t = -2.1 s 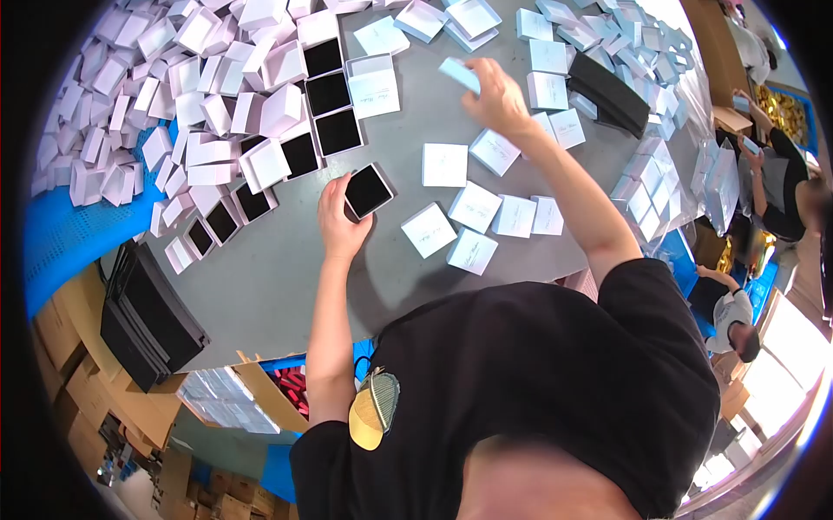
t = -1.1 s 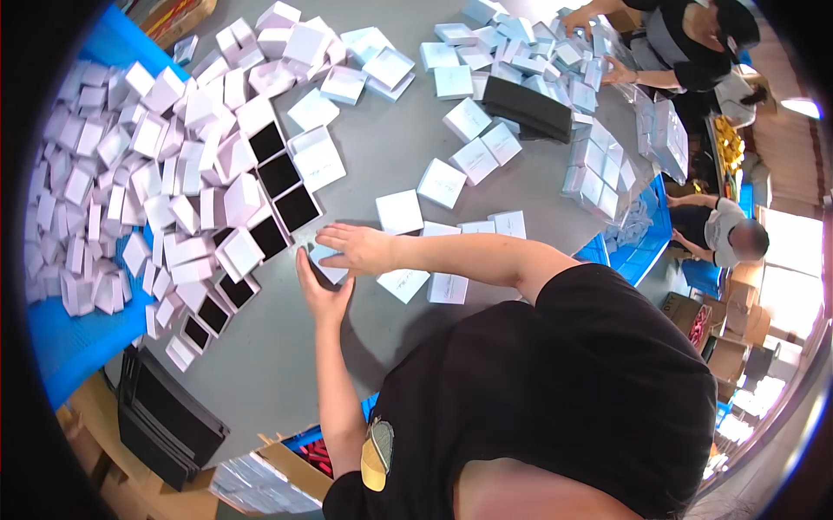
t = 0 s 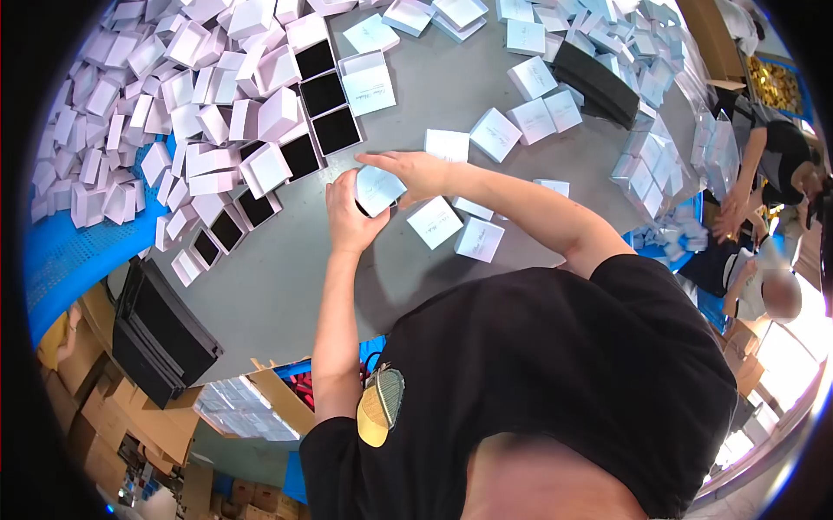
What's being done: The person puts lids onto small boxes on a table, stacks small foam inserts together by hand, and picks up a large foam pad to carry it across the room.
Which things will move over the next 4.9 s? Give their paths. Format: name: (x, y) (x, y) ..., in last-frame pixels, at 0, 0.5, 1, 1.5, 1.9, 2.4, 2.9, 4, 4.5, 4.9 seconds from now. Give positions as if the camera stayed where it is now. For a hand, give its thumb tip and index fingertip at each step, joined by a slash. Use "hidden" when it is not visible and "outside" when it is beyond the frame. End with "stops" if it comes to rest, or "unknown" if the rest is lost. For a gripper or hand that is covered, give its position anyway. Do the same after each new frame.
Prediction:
small box base with black insert: (375, 195) (369, 201) (367, 203) (370, 202) (360, 209) stops
pale blue box lid: (379, 188) (374, 194) (370, 198) (374, 196) (362, 208) stops
closed pale blue box: (552, 190) (552, 190) (552, 190) (552, 190) (552, 190) (552, 190) (552, 190) (552, 190) (552, 190) (594, 203)
clear plastic bag of boxes: (648, 166) (648, 166) (648, 166) (648, 166) (648, 166) (648, 166) (647, 165) (638, 181) stops
closed pale blue box: (534, 121) (534, 121) (534, 121) (534, 121) (534, 121) (534, 121) (534, 121) hidden (501, 150) (494, 154)
left hand: (383, 205)/(356, 171) (378, 215)/(332, 175) (378, 211)/(339, 178) (375, 218)/(353, 185) (366, 208)/(355, 176) (646, 187)/(655, 167) (651, 196)/(663, 177) (553, 137)/(542, 100) (541, 180)/(546, 149) (545, 218)/(552, 167)
right hand: (403, 206)/(365, 163) (398, 211)/(365, 173) (397, 215)/(365, 201) (399, 233)/(380, 203) (639, 241)/(650, 232) (690, 173)/(694, 164) (666, 155)/(660, 145) (679, 166)/(678, 157) (618, 209)/(617, 187) (596, 228)/(603, 180)

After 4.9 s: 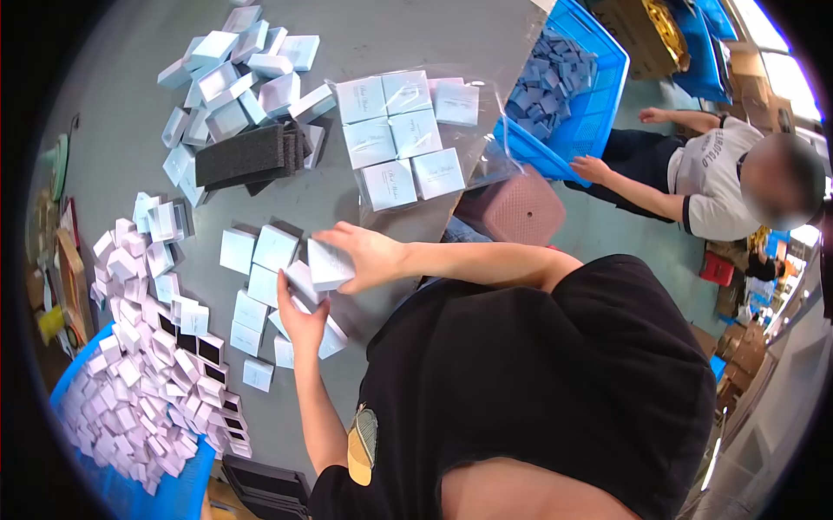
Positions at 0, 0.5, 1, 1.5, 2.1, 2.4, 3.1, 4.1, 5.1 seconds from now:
closed pale blue box: (331, 263) (428, 246) (560, 118) (503, 134) (457, 123) stops
closed pale blue box: (303, 285) (379, 249) (545, 113) (494, 144) hidden hidden hidden hidden hidden
closed pale blue box: (332, 338) (332, 338) (332, 338) (332, 338) (332, 338) (332, 338) (322, 332) (349, 362) (480, 242)
closed pale blue box: (291, 317) (291, 317) (291, 317) (291, 317) (291, 317) (291, 317) (291, 317) (283, 323) (488, 220)
left hand: (326, 300)/(284, 269) (408, 288)/(381, 215) (468, 177)/(462, 137) (519, 167)/(520, 166) (521, 175)/(521, 174) (524, 174)/(520, 175) (340, 328)/(310, 343) (366, 355)/(332, 372) (501, 254)/(463, 203)
right hand: (344, 291)/(315, 236) (438, 230)/(413, 201) (568, 120)/(551, 112) (504, 137)/(492, 132) (453, 126)/(474, 113) (481, 117)/(472, 122) (380, 271)/(355, 282) (307, 337)/(298, 341) (486, 228)/(457, 208)

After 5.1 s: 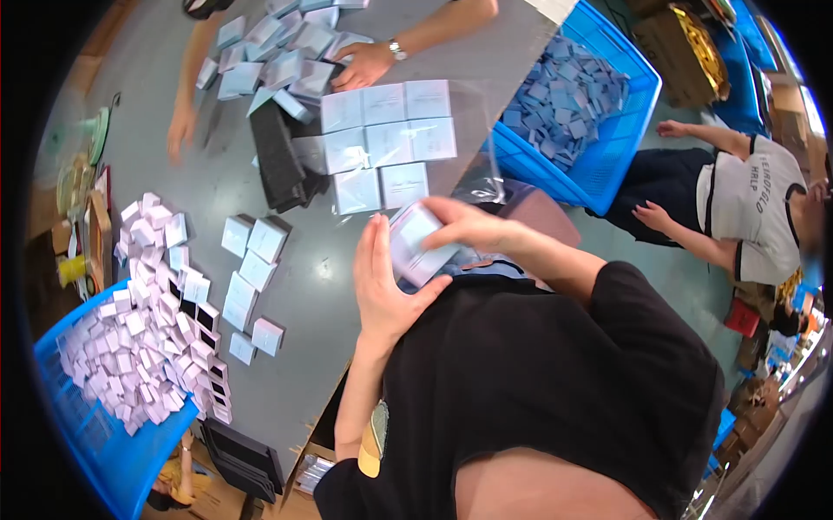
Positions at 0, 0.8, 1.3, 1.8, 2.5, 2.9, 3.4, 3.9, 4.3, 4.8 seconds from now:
closed pale blue box: (419, 257) (470, 177) (457, 183) (443, 188) hidden hidden hidden hidden hidden hidden
closed pale blue box: (416, 237) (465, 169) (455, 175) (442, 181) (423, 189) stops
clear plastic bag of boxes: (389, 143) (391, 145) (387, 143) (384, 146) (363, 147) stops
stack of black foam strips: (280, 156) (280, 156) (280, 156) (280, 156) (280, 156) (280, 156) (280, 156) (245, 204) (246, 199) (283, 185)
nested pale box lids: (195, 286) (195, 286) (195, 286) (195, 286) (195, 286) (193, 286) (202, 271) (222, 264) (219, 271) (213, 273)
left hand: (434, 272)/(384, 217) (494, 202)/(490, 204) (476, 215)/(469, 203) (495, 219)/(491, 219) (295, 276)/(292, 266) (194, 293)/(168, 267) (200, 274)/(179, 251) (220, 267)/(197, 239) (219, 271)/(200, 241) (267, 299)/(246, 277)
right hand: (423, 245)/(406, 222) (475, 170)/(475, 173) (464, 168)/(458, 174) (449, 177)/(449, 181) (516, 120)/(511, 115) (202, 239)/(193, 240) (184, 212)/(183, 202) (234, 223)/(241, 170) (229, 213)/(234, 161) (261, 238)/(244, 224)

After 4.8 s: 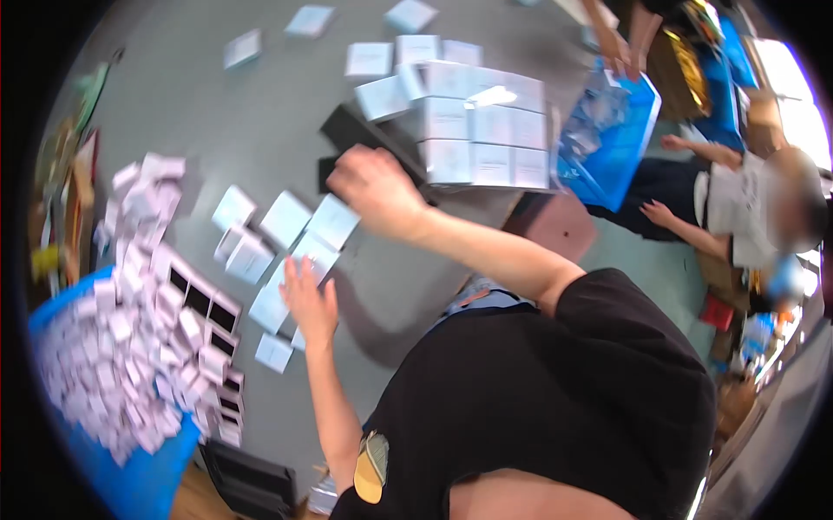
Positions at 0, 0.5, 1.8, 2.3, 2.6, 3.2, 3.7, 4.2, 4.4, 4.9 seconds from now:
closed pale blue box: (314, 334) (314, 334) hidden (317, 353) (264, 374) (268, 329) (281, 320) stops
closed pale blue box: (286, 218) (286, 218) (286, 218) (279, 225) (283, 221) (329, 215) (383, 183) (450, 67) (432, 46) (328, 309)
closed pale blue box: (383, 97) (383, 97) (383, 97) (383, 97) (383, 97) (383, 97) (383, 97) (390, 97) (353, 86) (319, 317)
closed pale blue box: (333, 221) (337, 238) (408, 236) stops
closed pale blue box: (314, 256) (314, 256) (375, 260) stops
left hand: (327, 284)/(304, 256) (318, 297)/(284, 270) (316, 324)/(270, 309) (323, 368)/(292, 349) (282, 378)/(245, 377) (286, 343)/(247, 341) (279, 313)/(250, 300) (383, 117)/(381, 82) (360, 100)/(329, 68) (340, 329)/(288, 308)
right hand: (358, 200)/(339, 179) (366, 258)/(323, 227) (398, 272)/(364, 240) (297, 214)/(257, 219) (291, 210)/(260, 213) (344, 238)/(312, 198) (393, 213)/(374, 150) (448, 95)/(464, 45) (427, 76)/(440, 26) (352, 315)/(314, 300)

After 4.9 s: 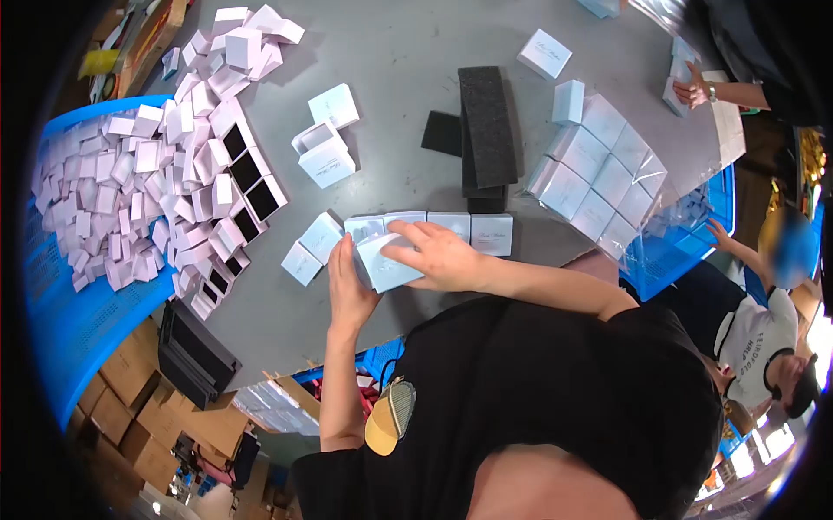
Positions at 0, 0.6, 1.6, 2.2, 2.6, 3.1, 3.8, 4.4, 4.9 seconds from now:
closed pale blue box: (635, 204) (635, 204) (635, 204) (635, 204) (635, 204) (635, 204) (635, 204) (671, 171) hidden
closed pale blue box: (618, 235) (618, 235) (618, 235) (618, 235) (618, 235) (618, 235) (618, 235) (651, 199) hidden
clear plastic bag of boxes: (601, 178) (601, 178) (601, 178) (601, 178) (601, 178) (601, 178) (601, 178) (657, 155) (708, 147)
stack of black foam strips: (487, 130) (487, 130) (487, 130) (487, 130) (487, 130) (487, 130) (506, 111) (489, 67) (489, 67)
closed pale blue box: (391, 260) (419, 247) stops
closed pale blue box: (368, 257) (378, 241) stops
closed pale blue box: (544, 53) (538, 52) (398, 138) stops
nested pale box lids: (324, 155) (324, 155) (326, 133) (322, 132) (312, 131) stops
bunch of pale blue lids: hidden (474, 5) (460, 4) (359, 58) stops
left hand: (382, 278)/(347, 236) (317, 192)/(290, 159) (332, 159)/(307, 96) (335, 147)/(299, 97) (323, 132)/(287, 111) (358, 202)/(347, 175) (503, 148)/(445, 104) (470, 91)/(436, 70) (300, 282)/(282, 266)
right hand: (410, 278)/(385, 247) (535, 66)/(544, 38) outside (385, 0)/outside outside (550, 105)/(540, 78) (548, 265)/(542, 240) (594, 191)/(592, 166) (538, 242)/(542, 207)

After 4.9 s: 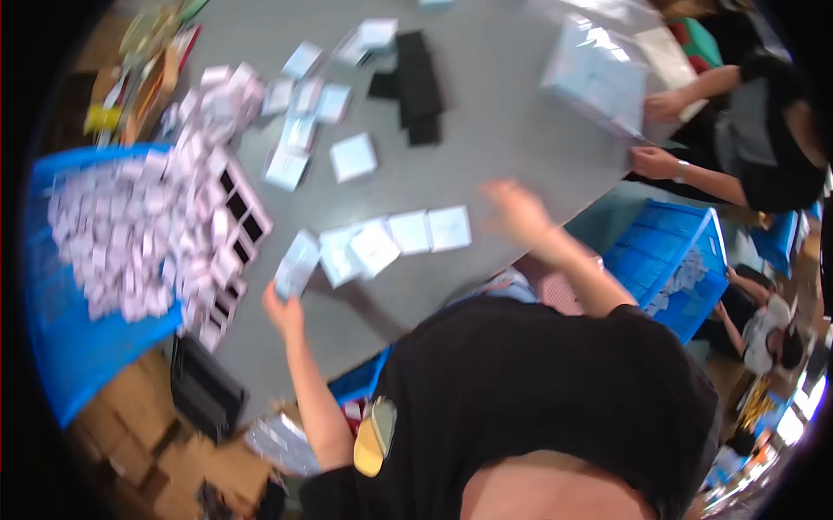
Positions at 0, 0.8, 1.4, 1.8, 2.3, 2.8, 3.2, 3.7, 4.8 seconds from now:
small box base with black insert: (289, 279) (330, 260) (342, 255) stops
pale blue box lid: (289, 277) (330, 257) (342, 254) stops
stack of black foam strips: (416, 84) (416, 84) (416, 84) (415, 81) (488, 67) (485, 56) (485, 56) (489, 63) (230, 302)
closed pale blue box: (302, 252) (302, 223) stops
closed pale blue box: (449, 227) (451, 184) stops
pale blue box lid: outside outside outside outside outside outside (341, 60) (322, 44) (322, 44)
pale blue box lid: outside outside outside outside outside outside (324, 37) (296, 66) (296, 66)
upturned pale blue lid: outside outside outside outside outside outside (369, 10) (365, 23) (365, 23)
left hand: (287, 294)/(270, 281) (343, 275)/(315, 261) (364, 288)/(337, 275) (343, 338)/(331, 332) (337, 330)/(325, 325) (344, 335)/(337, 334) (345, 323)/(338, 319) (348, 333)/(342, 329) (234, 345)/(232, 311)
right hand: (487, 222)/(484, 188) (469, 204)/(444, 172) (465, 223)/(456, 218) (374, 94)/(416, 48) (468, 72)/(474, 35) outside (334, 46)/(338, 23) (475, 90)/(471, 43) (231, 311)/(209, 274)

